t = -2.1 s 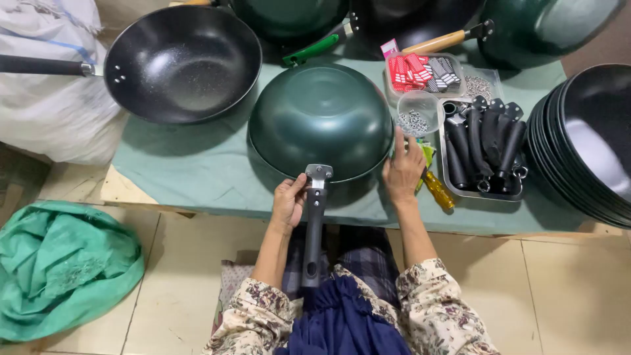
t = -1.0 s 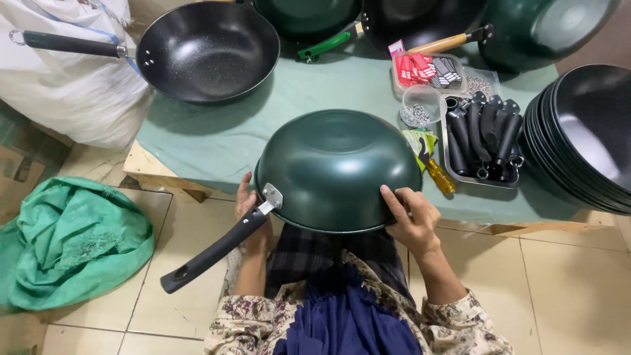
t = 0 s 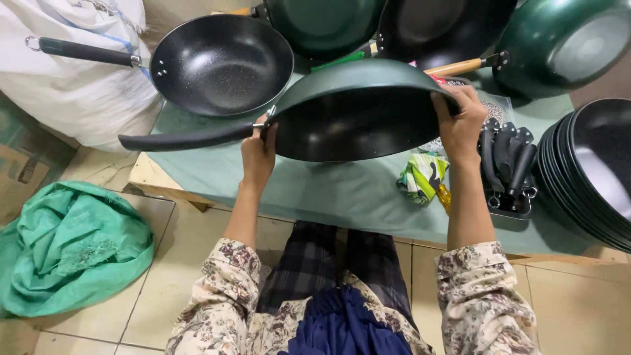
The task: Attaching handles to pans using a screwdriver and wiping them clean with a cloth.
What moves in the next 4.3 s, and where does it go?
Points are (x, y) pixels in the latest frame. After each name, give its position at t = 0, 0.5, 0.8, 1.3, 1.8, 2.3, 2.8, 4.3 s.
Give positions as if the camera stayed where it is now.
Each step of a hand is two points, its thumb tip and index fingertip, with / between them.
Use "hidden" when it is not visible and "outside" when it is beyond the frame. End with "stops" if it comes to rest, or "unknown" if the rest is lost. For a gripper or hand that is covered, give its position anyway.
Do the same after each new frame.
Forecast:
green wok with black interior and green-black handle: (360, 110) (352, 103) (360, 118) (359, 137) stops
yellow-handled screwdriver: (441, 191) (441, 191) (441, 191) (441, 191) (442, 190) (443, 188) (446, 192) (356, 112)
left hand: (280, 125)/(273, 119) (283, 119)/(277, 134) (290, 128)/(287, 140) (290, 133)/(287, 142) (290, 131)/(285, 138) (347, 149)/(355, 143) (422, 202)/(428, 182) (271, 135)/(272, 128)
right hand: (435, 92)/(437, 87) (420, 125)/(421, 128) (428, 134)/(440, 117) (426, 151)/(434, 136) (433, 150)/(434, 140) (445, 206)/(447, 196) (447, 216)/(457, 204) (388, 116)/(386, 112)

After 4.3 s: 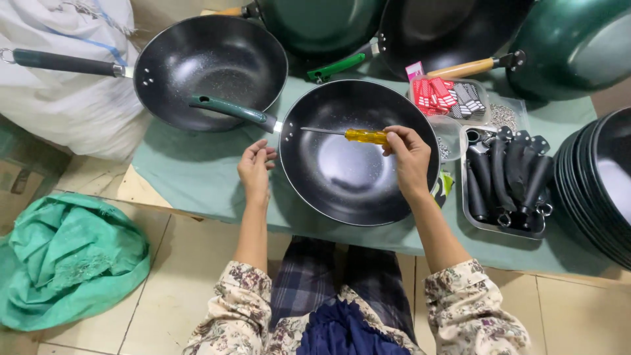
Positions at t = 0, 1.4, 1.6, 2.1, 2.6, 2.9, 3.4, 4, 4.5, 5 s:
yellow-handled screwdriver: (351, 135) (336, 120) (334, 122) stops
left hand: (263, 150)/(265, 142) (287, 140)/(286, 137) (285, 140)/(285, 136) (283, 140)/(282, 137) (284, 141)/(284, 137) (284, 141)/(283, 137) (284, 140)/(284, 139) (284, 140)/(283, 135) (282, 143)/(282, 144) (283, 141)/(282, 144)
right hand: (389, 134)/(386, 129) (375, 134)/(374, 121) (374, 135)/(373, 122) (375, 131)/(374, 126) (375, 132)/(375, 130) (375, 137)/(376, 128) (375, 140)/(375, 132) (377, 140)/(379, 129) (377, 134)/(377, 132) (375, 138)/(377, 126)

